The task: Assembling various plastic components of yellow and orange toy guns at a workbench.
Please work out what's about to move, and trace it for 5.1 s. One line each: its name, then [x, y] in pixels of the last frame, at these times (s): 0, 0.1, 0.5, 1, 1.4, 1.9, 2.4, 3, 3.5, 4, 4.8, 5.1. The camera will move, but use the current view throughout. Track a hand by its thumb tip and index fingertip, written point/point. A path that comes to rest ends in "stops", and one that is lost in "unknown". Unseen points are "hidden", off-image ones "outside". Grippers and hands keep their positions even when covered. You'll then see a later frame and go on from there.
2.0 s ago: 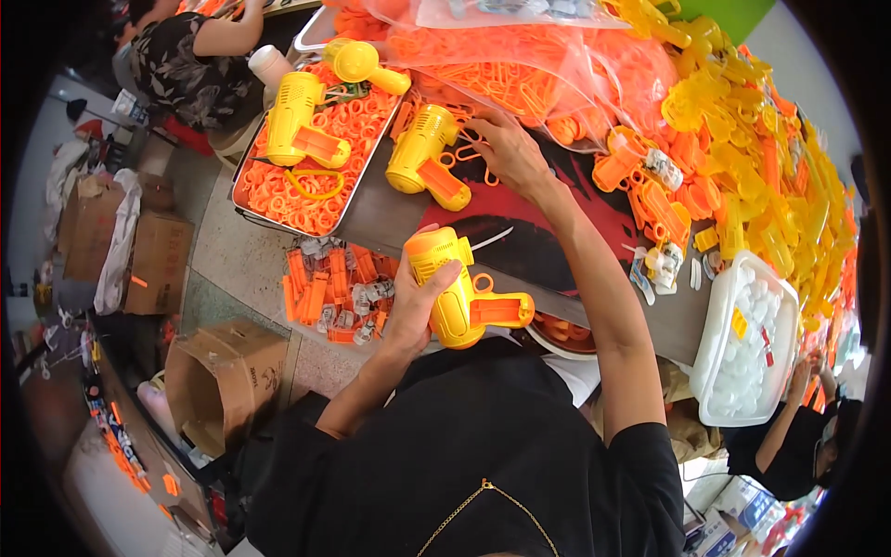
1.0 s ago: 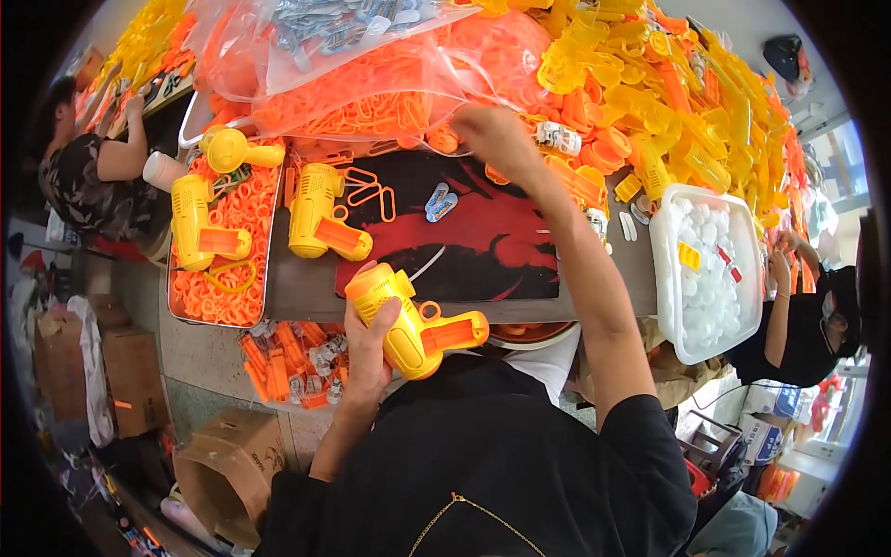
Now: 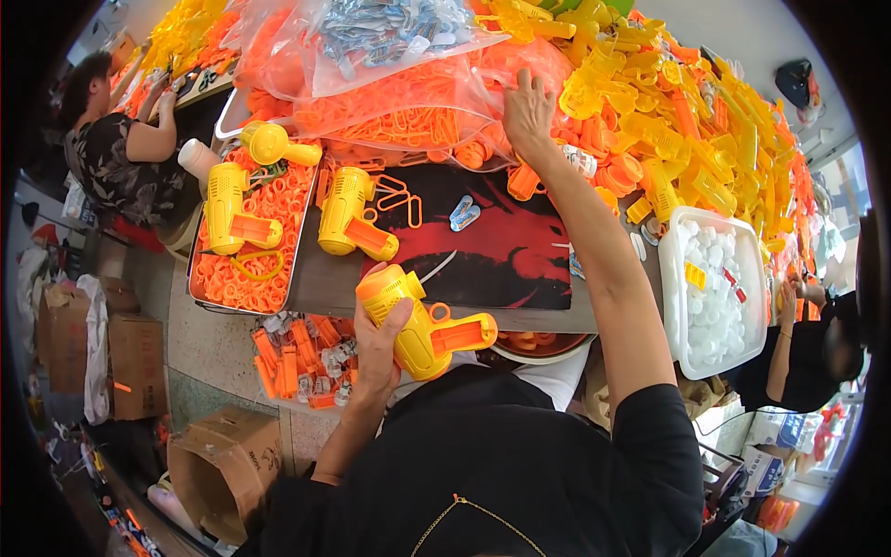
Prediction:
yellow and orange toy gun: [411, 326] [414, 323] [417, 324] [448, 273] [488, 280] [485, 255] [492, 245] [501, 250] [513, 247] [513, 243] [499, 257] [488, 263]
orange oval trim loop: [415, 212] [415, 212] [415, 212] [415, 212] [415, 212] [415, 212] [415, 212] [415, 212] [415, 212] [415, 212] [422, 203] [484, 239]
left hand: [408, 301]/[385, 267] [414, 299]/[392, 265] [419, 299]/[395, 265] [446, 247]/[422, 205] [501, 258]/[474, 205] [520, 258]/[464, 188] [515, 230]/[479, 195] [531, 256]/[496, 199] [541, 262]/[511, 190] [547, 263]/[532, 196] [411, 207]/[403, 208] [476, 248]/[479, 238]
right hand: [512, 105]/[511, 98] [506, 96]/[502, 87] [501, 105]/[496, 93] [554, 191]/[534, 177] [523, 259]/[516, 218] [509, 273]/[511, 239] [518, 242]/[505, 217] [524, 256]/[515, 219] [548, 289]/[524, 275] [524, 296]/[489, 294] [534, 250]/[548, 225] [496, 238]/[497, 228]

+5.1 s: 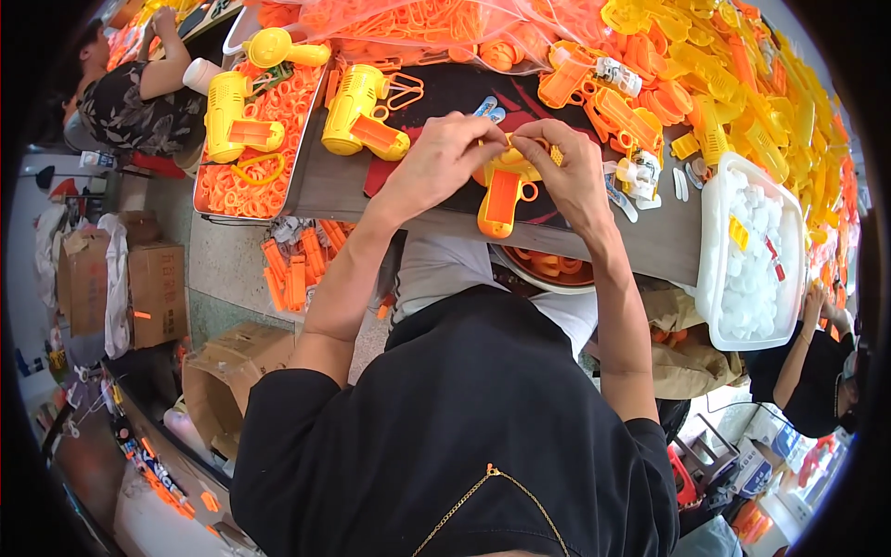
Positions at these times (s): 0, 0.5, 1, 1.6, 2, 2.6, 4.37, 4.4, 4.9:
yellow and orange toy gun: [508, 170] [505, 168] [519, 168] [519, 163] [519, 163] [519, 163] [516, 165] [519, 161] [531, 159]
orange oval trim loop: [504, 141] [500, 147] [513, 147] [519, 153] [519, 153] [520, 153] [529, 159] [541, 153] hidden
orange oval trim loop: [405, 99] [405, 99] [405, 99] [405, 99] [405, 99] [405, 99] [405, 99] [405, 99] [452, 108]
blue oval sticker: [484, 107] [484, 107] [488, 110] [487, 100] [524, 116] [525, 150] [528, 157] [542, 153] hidden
left hand: [495, 152]/[499, 142] [495, 161]/[492, 136] [506, 160]/[499, 137] [475, 111]/[473, 91] [508, 125]/[508, 97] [505, 161]/[504, 144] [498, 163]/[507, 133] [494, 160]/[499, 122] [466, 108]/[457, 96]
right hand: [519, 142]/[520, 132] [509, 145]/[518, 141] [491, 95]/[504, 89] [503, 85]/[510, 100] [548, 118]/[545, 133] [554, 149]/[569, 147] [535, 185]/[535, 120] [536, 185]/[539, 117] [548, 164]/[564, 125]

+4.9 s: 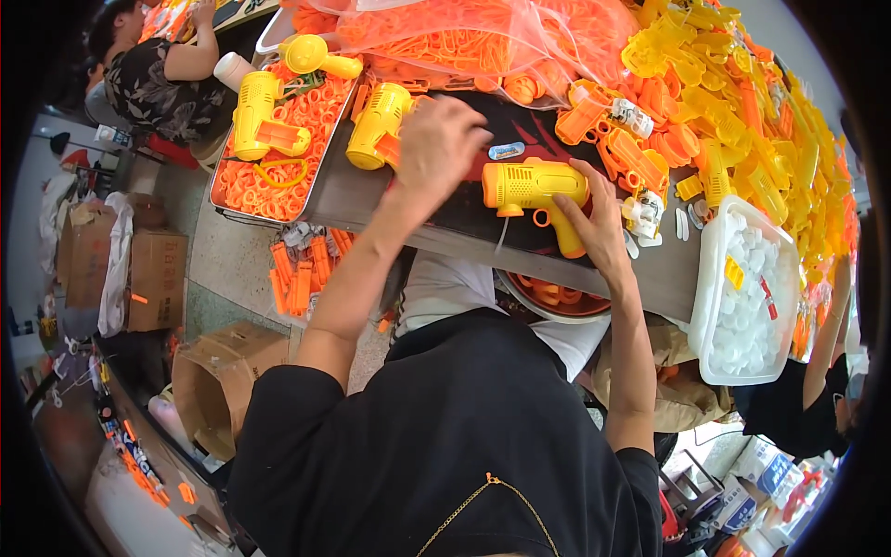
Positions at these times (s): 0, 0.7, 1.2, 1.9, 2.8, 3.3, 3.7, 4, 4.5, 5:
yellow and orange toy gun: [542, 191] [543, 195] [541, 192] [504, 202] [534, 194] [538, 195] [536, 194] [538, 196] [533, 196] [632, 379]
orange oval trim loop: [471, 136] [543, 165] [538, 172] [500, 189] [542, 180] [542, 184] [537, 183] [536, 185] [531, 183] [652, 377]
blue oval sticker: [507, 150] hidden hidden [514, 133] [541, 185] [543, 184] [534, 182] [537, 185] [531, 183] [648, 376]
left hand: [485, 137]/[478, 125] [526, 164]/[528, 154] [542, 184]/[531, 156] [488, 194]/[476, 169] [523, 193]/[522, 173] [522, 191]/[520, 173] [522, 195]/[520, 175] [520, 195]/[521, 175] [513, 195]/[517, 176] [373, 121]/[352, 91]
right hand: [558, 197]/[575, 161] [557, 167]/[557, 161] [555, 175]/[563, 174] [522, 132]/[528, 131] [563, 181]/[576, 174] [561, 180]/[571, 186] [574, 202]/[561, 183] [563, 184]/[553, 162] [544, 181]/[542, 166] [638, 389]/[658, 378]

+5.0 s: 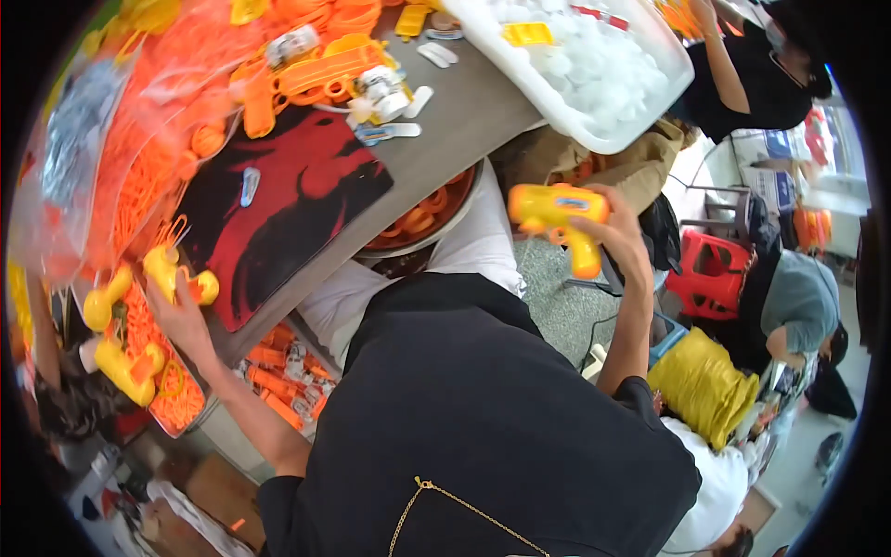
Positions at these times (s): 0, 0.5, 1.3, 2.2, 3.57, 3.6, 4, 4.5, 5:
yellow and orange toy gun: [564, 216] [597, 179] [595, 175] hidden hidden hidden hidden hidden hidden
toy gun body with motor and orange grip: [341, 77] [341, 77] [337, 104] [295, 212] [300, 215] [301, 214] [301, 212] [302, 213] [293, 218]
yellow gun shell half: hidden hidden hidden hidden [316, 184] [316, 184] [319, 184] [316, 184] [292, 201]
left hand: [178, 271]/[150, 269] [260, 184]/[245, 162] [309, 147]/[287, 106] [313, 264]/[260, 252] [312, 213]/[303, 156] [312, 214]/[304, 157] [311, 219]/[302, 163] [316, 214]/[306, 148] [327, 226]/[295, 188]
right hand: [576, 221]/[587, 192] [594, 193]/[621, 183] [632, 180]/[656, 183] outside [354, 188]/[316, 132] [353, 188]/[315, 132] [352, 197]/[316, 135] [316, 186]/[310, 144] [314, 221]/[289, 166]

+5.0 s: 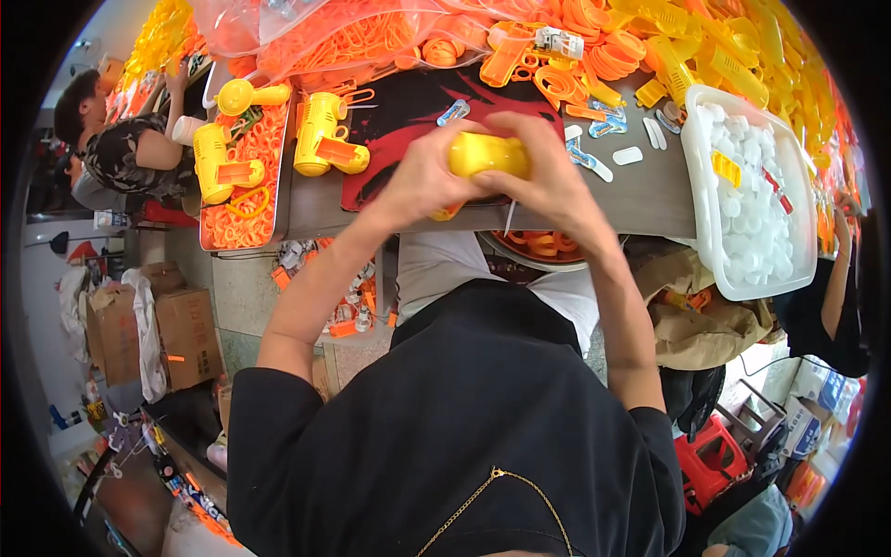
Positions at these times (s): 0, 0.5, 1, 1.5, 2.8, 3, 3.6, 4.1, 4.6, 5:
toy gun body with motor and orange grip: [477, 162] [526, 155] [540, 145] [456, 113] [436, 144] [440, 139] [515, 149] [507, 144] [501, 133] [498, 161]
yellow gun shell half: [480, 149] [527, 137] [552, 130] [446, 110] [430, 134] [436, 130] [509, 139] [506, 132] [497, 123] [496, 154]
orange nozzle ring: hidden hidden hidden hidden [628, 48] [651, 47] [555, 128] [550, 138] [541, 120] [544, 157]
left hand: [497, 189]/[488, 141] [508, 188]/[509, 118] [548, 179]/[545, 95] [459, 123]/[460, 83] [461, 176]/[435, 94] [467, 170]/[442, 89] [514, 186]/[539, 101] [507, 186]/[525, 80] [501, 168]/[512, 66] [499, 196]/[540, 118]
right hand: [487, 177]/[497, 121] [541, 185]/[553, 114] [541, 151]/[551, 113] [515, 185]/[511, 141] [631, 56]/[639, 42] [639, 47]/[651, 38] [564, 152]/[566, 119] [557, 176]/[534, 107] [555, 155]/[531, 96] [586, 157]/[568, 107]

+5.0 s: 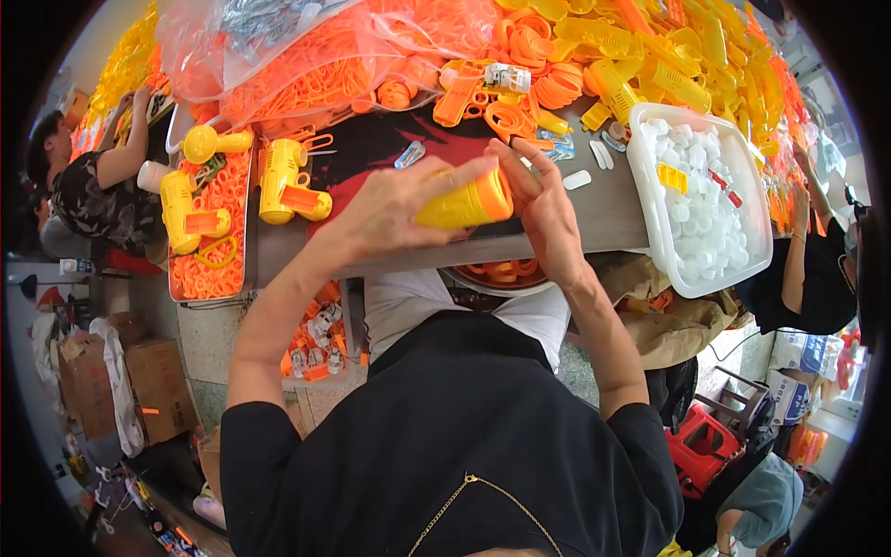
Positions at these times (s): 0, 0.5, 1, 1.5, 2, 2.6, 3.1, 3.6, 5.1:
toy gun body with motor and orange grip: [454, 202] [465, 218] [424, 181] [448, 151] [443, 147] [396, 155] [457, 193] [446, 196] [446, 183]
yellow gun shell half: [451, 195] [465, 207] [419, 180] [434, 156] [432, 151] [387, 161] [452, 205] [443, 209] [443, 196]
orange nozzle ring: [496, 194] [506, 221] [435, 127] [424, 97] [419, 107] [361, 120] hidden hidden hidden
small orange plastic clip: hidden [533, 143] [533, 143] [493, 163] [468, 195] hidden hidden hidden hidden
left hand: [456, 234]/[490, 158] [465, 248]/[512, 193] [432, 175]/[423, 129] [412, 120]/[453, 113] [479, 162]/[416, 106] [413, 159]/[367, 123] [454, 216]/[448, 148] [462, 221]/[425, 165] [462, 213]/[422, 152]
right hand: [535, 190]/[516, 143] [502, 167]/[470, 180] [530, 100]/[539, 92] [502, 180]/[500, 160] [481, 190]/[480, 181] [417, 187]/[431, 138] [455, 188]/[454, 142] [522, 38]/[536, 46] [550, 62]/[552, 55]

